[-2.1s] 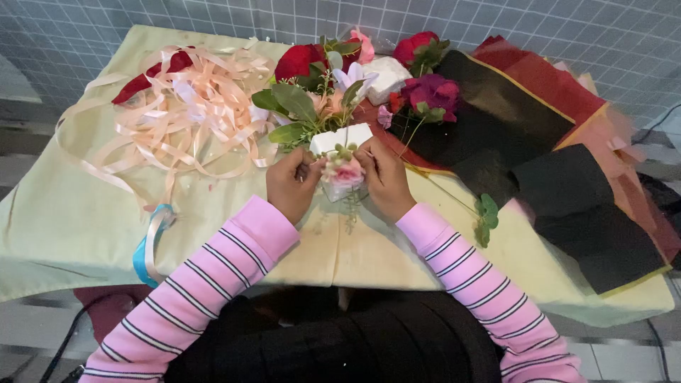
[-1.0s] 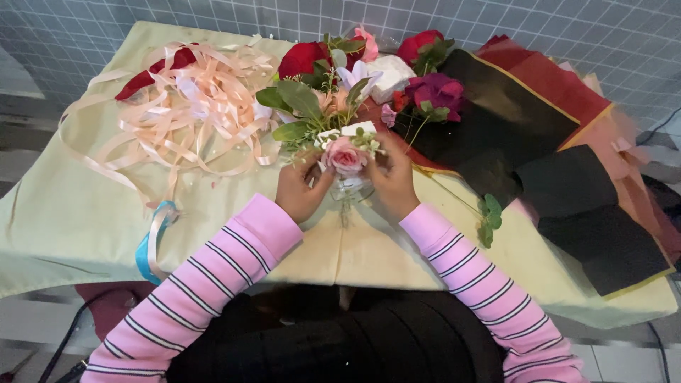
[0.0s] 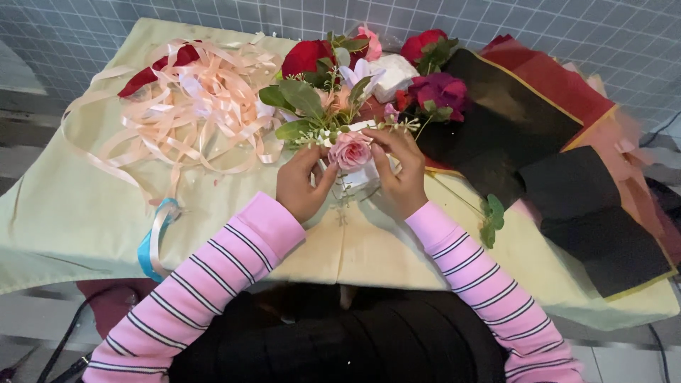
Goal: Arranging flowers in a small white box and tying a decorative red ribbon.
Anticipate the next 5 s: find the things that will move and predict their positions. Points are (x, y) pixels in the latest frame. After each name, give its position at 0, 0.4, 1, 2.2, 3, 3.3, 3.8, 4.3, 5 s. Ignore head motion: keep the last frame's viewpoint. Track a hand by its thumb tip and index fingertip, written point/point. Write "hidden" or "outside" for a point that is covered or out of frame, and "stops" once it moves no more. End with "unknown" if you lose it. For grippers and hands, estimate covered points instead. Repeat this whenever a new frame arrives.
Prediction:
pink rose with green sprigs: (351, 151) (353, 155) (355, 157) (355, 165) (352, 167) (350, 169) (351, 165) (344, 164) (346, 167)
left hand: (334, 165)/(332, 157) (336, 164)/(338, 157) (336, 165)/(337, 157) (340, 176)/(339, 159) (339, 174)/(335, 161) (336, 177)/(334, 160) (337, 174)/(332, 165) (320, 160)/(322, 157) (331, 173)/(328, 161)
right hand: (373, 145)/(361, 129) (368, 150)/(362, 128) (372, 150)/(365, 134) (375, 149)/(376, 157) (365, 154)/(373, 165) (366, 155)/(372, 166) (362, 155)/(357, 150) (365, 151)/(365, 153) (359, 155)/(360, 152)

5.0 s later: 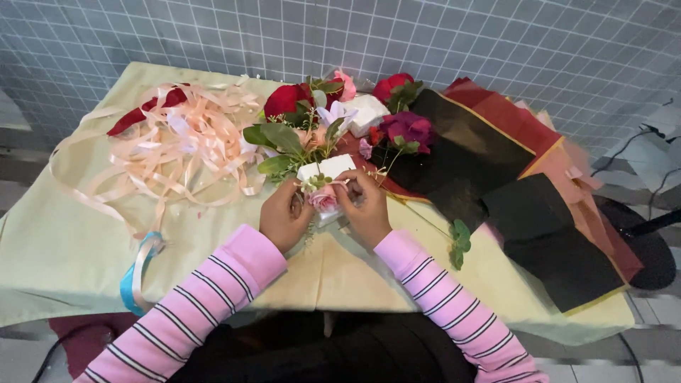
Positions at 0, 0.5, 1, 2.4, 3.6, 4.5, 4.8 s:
left hand: (310, 202)/(307, 191) (302, 192)/(296, 183) (309, 196)/(304, 186) (308, 201)/(299, 199) (319, 203)/(308, 193) (313, 197)/(301, 197) (311, 190)/(298, 201)
right hand: (335, 186)/(335, 182) (343, 179)/(360, 172) (329, 189)/(327, 173) (331, 197)/(328, 187) (328, 188)/(331, 189) (323, 194)/(326, 192) (320, 205)/(325, 189)

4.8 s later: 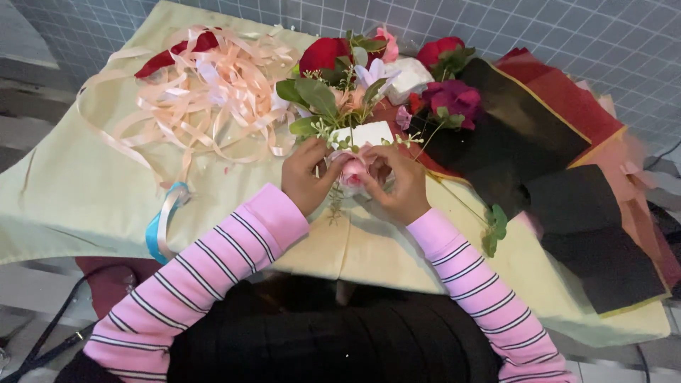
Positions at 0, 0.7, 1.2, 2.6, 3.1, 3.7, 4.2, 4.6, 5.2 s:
left hand: (347, 155)/(331, 166) (342, 159)/(332, 162) (346, 161)/(337, 163) (343, 160)/(337, 160) (349, 170)/(339, 174) (340, 167)/(333, 163) (364, 191)/(350, 161) (337, 172)/(337, 170) (346, 166)/(335, 176)
right hand: (357, 173)/(364, 156) (358, 176)/(358, 150) (372, 169)/(366, 149) (363, 170)/(364, 157) (359, 168)/(363, 161) (359, 177)/(362, 156) (370, 166)/(370, 161) (369, 170)/(367, 160) (367, 172)/(368, 167)

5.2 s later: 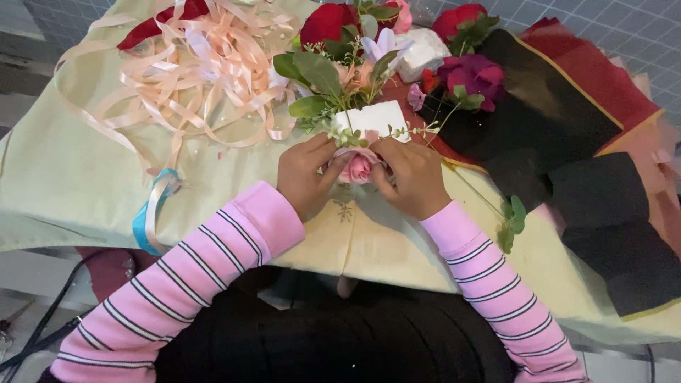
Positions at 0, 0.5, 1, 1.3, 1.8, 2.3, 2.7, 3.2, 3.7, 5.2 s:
pink rose with green sprigs: (358, 164) (359, 167) (349, 152) (358, 140) (436, 129) (371, 149) (362, 153) stops
left hand: (350, 154)/(337, 165) (364, 174)/(345, 159) (336, 154)/(336, 147) (336, 149)/(337, 126) (354, 166)/(354, 124) (368, 172)/(362, 138) (347, 151)/(345, 147) (346, 148)/(336, 156) (346, 147)/(335, 154) (356, 167)/(353, 135)
right hand: (373, 161)/(374, 155) (371, 158)/(376, 155) (365, 163)/(364, 144) (373, 150)/(388, 136) (445, 136)/(434, 119) (375, 146)/(388, 149) (368, 148)/(374, 151) (373, 144)/(366, 143) (360, 164)/(366, 140) (376, 153)/(372, 138)

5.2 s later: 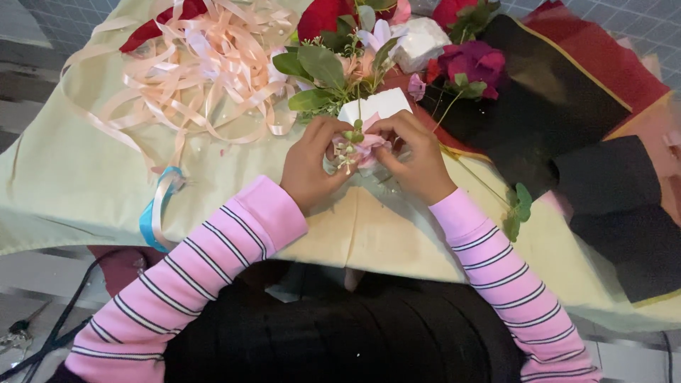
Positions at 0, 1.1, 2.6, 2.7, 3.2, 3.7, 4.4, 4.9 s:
left hand: (355, 160)/(351, 128) (344, 150)/(346, 142) (364, 159)/(351, 125) (364, 160)/(350, 125) (348, 154)/(349, 128) (348, 154)/(348, 129) (344, 149)/(347, 134) (338, 144)/(331, 161)
right hand: (375, 145)/(370, 130) (377, 145)/(371, 133) (373, 153)/(367, 130) (372, 153)/(367, 133) (376, 155)/(364, 134) (376, 157)/(363, 133) (365, 155)/(363, 134) (380, 146)/(360, 114)

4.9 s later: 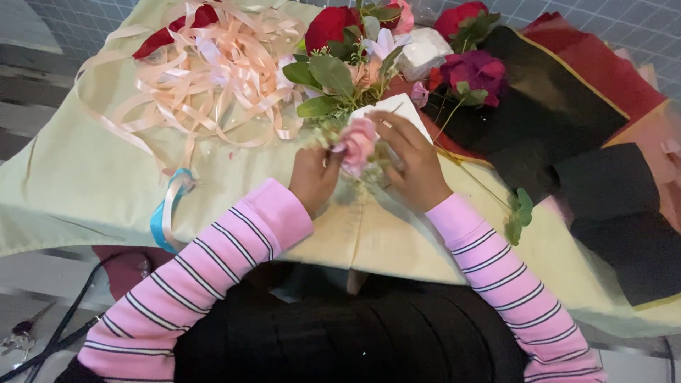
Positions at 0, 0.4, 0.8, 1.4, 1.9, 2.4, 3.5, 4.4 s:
pink rose with green sprigs: (356, 146) (362, 137) (402, 93) (336, 137) (353, 129) (391, 109) (459, 79) (497, 113)
white foam block with flowers and leaves: (389, 129) (389, 129) (389, 129) (389, 129) (389, 129) (393, 136) (387, 136) (374, 122)
left hand: (344, 149)/(336, 166) (344, 142)/(344, 161) (366, 174)/(357, 168) (369, 167)/(399, 155) (357, 149)/(384, 130) (362, 156)/(387, 139) (367, 153)/(339, 116) (353, 131)/(343, 97)
right hand: (385, 151)/(366, 120) (391, 138)/(396, 145) (417, 119)/(415, 129) (377, 150)/(379, 151) (385, 132)/(384, 131) (423, 112)/(422, 100) (426, 108)/(420, 114) (450, 113)/(435, 111)

